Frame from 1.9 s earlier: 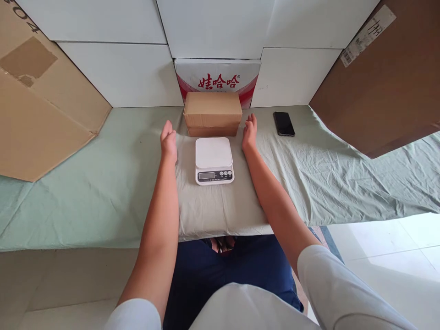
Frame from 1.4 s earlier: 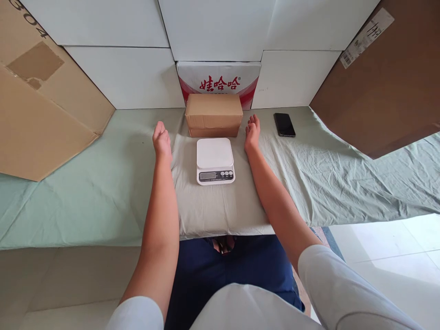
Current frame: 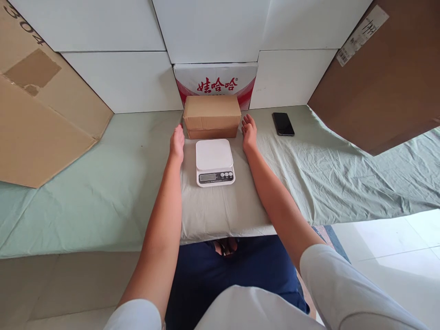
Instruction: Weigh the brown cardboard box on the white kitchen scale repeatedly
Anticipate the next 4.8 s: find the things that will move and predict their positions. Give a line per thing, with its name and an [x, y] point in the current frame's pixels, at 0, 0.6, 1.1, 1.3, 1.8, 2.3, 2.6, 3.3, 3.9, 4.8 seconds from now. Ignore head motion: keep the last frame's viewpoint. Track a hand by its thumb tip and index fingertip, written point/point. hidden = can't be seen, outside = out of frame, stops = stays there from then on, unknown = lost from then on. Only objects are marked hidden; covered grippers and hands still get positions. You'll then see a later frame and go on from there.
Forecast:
small brown cardboard box: [212, 115] [212, 115] [212, 115] [212, 116] [211, 110] [217, 138] stops
left hand: [174, 125]/[181, 121] [171, 124]/[186, 122] [172, 124]/[186, 121] [173, 124]/[186, 122] [172, 123]/[181, 119] [173, 176]/[182, 152] [171, 174]/[181, 152] [173, 173]/[181, 151] [159, 173]/[167, 151] [163, 173]/[170, 151]
right hand: [244, 124]/[246, 115] [243, 122]/[244, 115] [241, 123]/[241, 115] [238, 124]/[237, 115] [230, 127]/[231, 112] [239, 161]/[245, 139] [238, 161]/[243, 140] [236, 160]/[242, 139] [264, 148]/[274, 132] [257, 148]/[262, 133]

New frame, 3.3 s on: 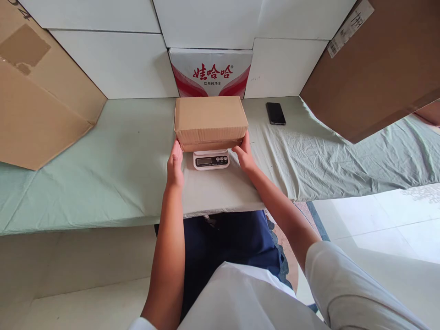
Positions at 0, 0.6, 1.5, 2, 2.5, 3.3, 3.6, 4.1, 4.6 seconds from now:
small brown cardboard box: [211, 123] [211, 122] [211, 122] [211, 122] [211, 122] [211, 122] [210, 122] [211, 122] [205, 85]
left hand: [172, 154]/[179, 136] [159, 153]/[165, 135] [163, 153]/[168, 134] [164, 154]/[170, 135] unknown
right hand: [231, 144]/[236, 124] [257, 133]/[266, 118] [250, 133]/[255, 120] [250, 135]/[252, 122] [249, 135]/[251, 122] [247, 135]/[247, 123] [246, 135]/[246, 123] [241, 137]/[241, 122] [223, 104]/[229, 88]

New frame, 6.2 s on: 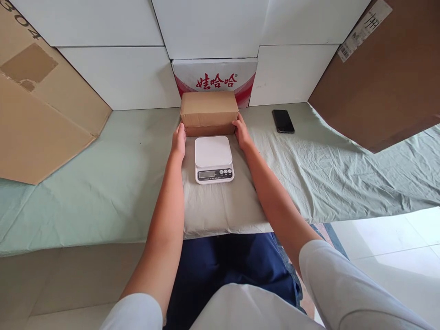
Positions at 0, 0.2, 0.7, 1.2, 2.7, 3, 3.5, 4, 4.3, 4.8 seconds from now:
small brown cardboard box: [210, 113] [209, 113] [209, 113] [214, 123] [214, 134] stops
left hand: [181, 122]/[189, 124] [180, 122]/[189, 123] [178, 122]/[184, 119] [176, 153]/[180, 135] [180, 165]/[181, 145] [174, 165]/[173, 144] [156, 165]/[153, 146] [160, 164]/[158, 145] [162, 164]/[161, 145] [168, 163]/[166, 144]

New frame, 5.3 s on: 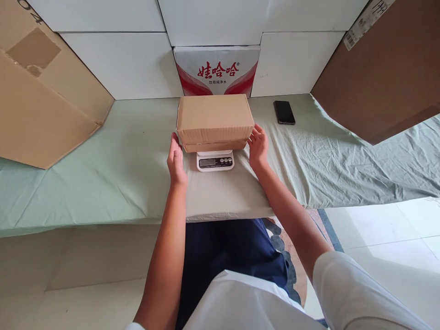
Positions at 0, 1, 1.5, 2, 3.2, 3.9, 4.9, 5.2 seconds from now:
small brown cardboard box: [215, 122] [215, 94] [214, 103] [213, 102] [213, 103] [213, 98] [215, 122] [215, 123]
left hand: [176, 150]/[175, 132] [183, 107]/[183, 101] unknown
right hand: [257, 133]/[253, 125] [238, 101]/[239, 92] [236, 107]/[236, 101] unknown

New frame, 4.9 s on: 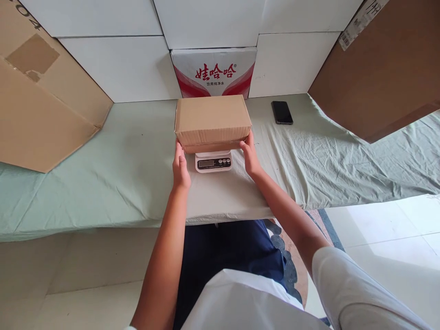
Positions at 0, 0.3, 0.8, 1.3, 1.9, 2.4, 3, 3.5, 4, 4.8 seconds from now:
right hand: [241, 140]/[242, 121] [242, 140]/[242, 120] [241, 140]/[242, 121] [261, 131]/[266, 118] [265, 131]/[261, 125] [263, 131]/[258, 127] [260, 131]/[254, 128] [259, 131]/[252, 129] [258, 131]/[251, 129] [255, 131]/[248, 130]

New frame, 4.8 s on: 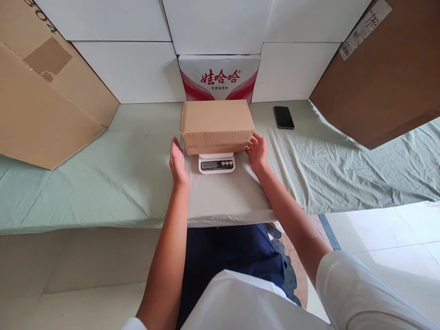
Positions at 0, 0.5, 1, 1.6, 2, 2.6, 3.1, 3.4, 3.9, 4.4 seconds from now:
small brown cardboard box: [217, 126] [217, 127] [216, 128] [211, 101] [214, 109] [214, 109] [214, 109] [213, 109] [216, 113] [219, 128]
left hand: [171, 151]/[175, 137] [178, 153]/[179, 136] [180, 157]/[179, 138] [180, 114]/[180, 108] [178, 117]/[182, 115] [153, 123]/[160, 115] [174, 117]/[187, 114] [177, 117]/[187, 114] [169, 141]/[182, 124] [178, 160]/[185, 143]
right hand: [258, 135]/[251, 134] [255, 135]/[251, 132] [252, 136]/[247, 130] [236, 109]/[240, 93] [238, 112]/[241, 101] [284, 109]/[276, 106] [243, 110]/[236, 110] [232, 115]/[230, 110] [241, 129]/[243, 109] [243, 146]/[249, 127]

